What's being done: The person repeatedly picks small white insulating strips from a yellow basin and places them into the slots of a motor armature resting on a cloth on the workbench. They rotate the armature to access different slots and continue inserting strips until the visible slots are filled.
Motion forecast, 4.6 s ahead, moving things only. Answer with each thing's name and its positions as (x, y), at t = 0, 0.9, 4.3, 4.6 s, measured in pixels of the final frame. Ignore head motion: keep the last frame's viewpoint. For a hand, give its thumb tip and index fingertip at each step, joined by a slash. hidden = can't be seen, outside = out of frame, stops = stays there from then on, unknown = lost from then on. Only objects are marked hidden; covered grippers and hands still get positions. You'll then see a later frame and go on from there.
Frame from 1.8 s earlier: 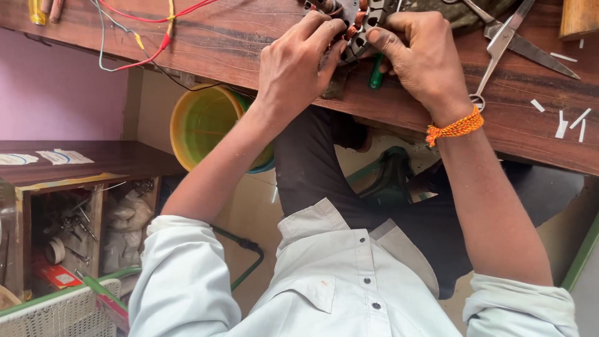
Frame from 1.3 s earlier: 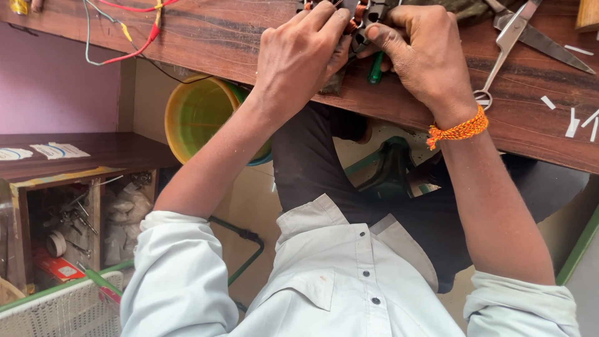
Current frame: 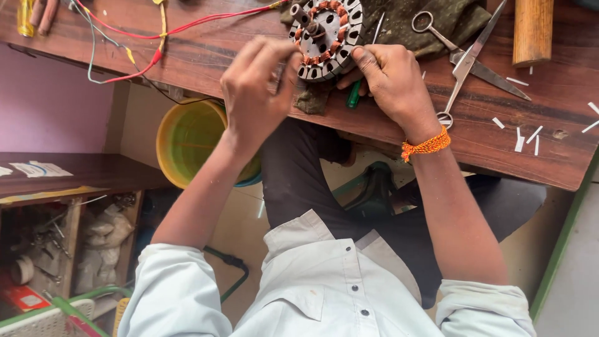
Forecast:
round motor armature with copper windings: (325, 34) (306, 32) hidden hidden
yellow plastic basin of insulating strips: (201, 145) (201, 145) (212, 177) (211, 170)
left hand: (298, 53)/(299, 44) outside (249, 213)/(247, 201) (223, 160)/(229, 162)
right hand: (352, 45)/(348, 67) (406, 41)/(395, 54) unknown

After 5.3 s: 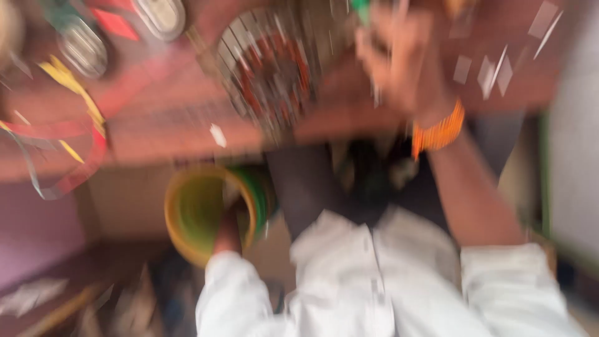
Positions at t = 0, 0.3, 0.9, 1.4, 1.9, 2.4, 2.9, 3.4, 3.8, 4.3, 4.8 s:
small white insulating strip: hidden hidden hidden (267, 187) (304, 188) (305, 175) (304, 175) (302, 179) (310, 180) (300, 182) (304, 188)
left hand: (256, 188)/(256, 179) (247, 175)/(245, 165) (228, 174)/(229, 168) (259, 189)/(243, 168) (300, 190)/(297, 172) (299, 186)/(289, 168) (297, 182)/(294, 182) (297, 185)/(295, 185) (306, 183)/(301, 184) (295, 182)/(295, 177) (303, 190)/(299, 190)

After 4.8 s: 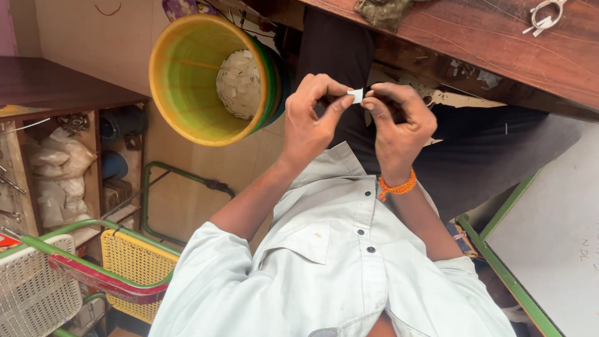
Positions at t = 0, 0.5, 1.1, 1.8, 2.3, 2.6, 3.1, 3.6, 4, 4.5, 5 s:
round motor armature with copper windings: outside outside outside outside outside outside outside outside (499, 28) (513, 17) outside
small white insulating strip: (355, 95) (362, 92) (395, 108) outside hidden hidden hidden hidden hidden hidden outside
left hand: (353, 97)/(348, 95) (357, 99)/(358, 90) (399, 122)/(377, 113) outside outside outside outside outside (468, 69)/(479, 38) (479, 59)/(495, 12) outside
right hand: (365, 96)/(375, 86) (369, 91)/(375, 87) (403, 108)/(408, 97) outside outside outside outside outside (515, 43)/(545, 12) (513, 27)/outside outside

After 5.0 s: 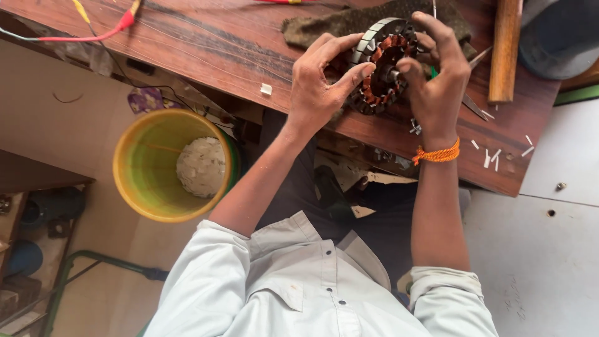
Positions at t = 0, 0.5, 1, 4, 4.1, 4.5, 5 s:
small white insulating strip: hidden hidden hidden (214, 147) (232, 154) (317, 171) (370, 188)
left hand: (373, 70)/(365, 34) (368, 75)/(359, 42) (368, 79)/(363, 50) (211, 150)/(214, 149) (225, 158)/(229, 155) (309, 174)/(313, 173) (370, 208)/(377, 190)
right hand: (398, 68)/(416, 19) (374, 79)/(384, 43) (403, 67)/(378, 51) unknown

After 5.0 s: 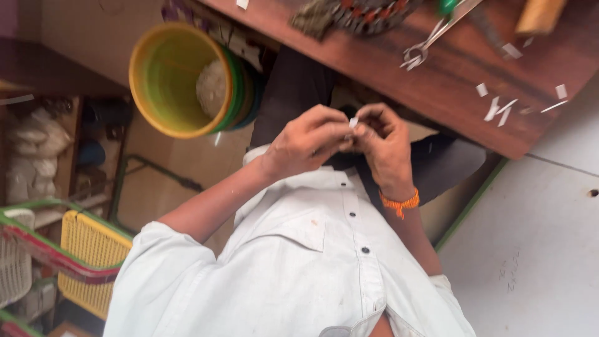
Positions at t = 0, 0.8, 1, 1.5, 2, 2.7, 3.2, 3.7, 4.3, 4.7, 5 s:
round motor armature with copper windings: (373, 13) (373, 13) (373, 13) (373, 13) outside outside outside outside outside stops
small white insulating strip: (353, 124) (321, 103) (329, 95) (354, 34) outside hidden hidden hidden hidden hidden hidden
left hand: (347, 144)/(353, 126) (319, 120)/(315, 112) (325, 113)/(321, 106) (314, 25)/(314, 0) outside outside outside outside outside outside outside
right hand: (358, 126)/(356, 115) (322, 114)/(333, 103) (327, 114)/(341, 100) (355, 38)/(365, 46) outside outside outside (465, 13)/(468, 9) (474, 31)/(471, 28) (475, 33)/(470, 29) (467, 31)/(464, 25)

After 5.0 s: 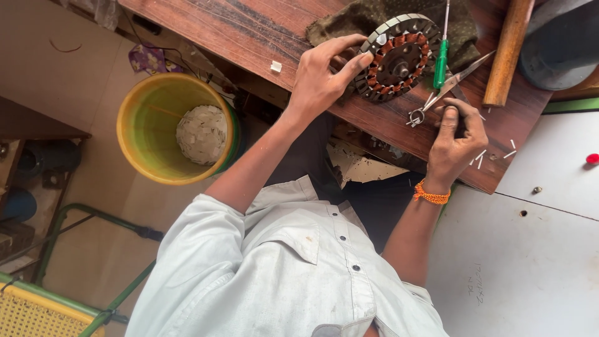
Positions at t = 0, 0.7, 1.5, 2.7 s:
round motor armature with copper windings: (397, 58) (409, 56) (417, 57) (410, 61)
green-handled screwdriver: (443, 49) (443, 49) (537, 70) outside
small white insulating strip: (381, 39) (388, 50) hidden hidden
left hand: (369, 59)/(366, 36) (390, 68)/(390, 35) (392, 80)/(398, 35) (389, 70)/(392, 38)
right hand: (450, 104)/(447, 99) (456, 105)/(453, 101) outside outside

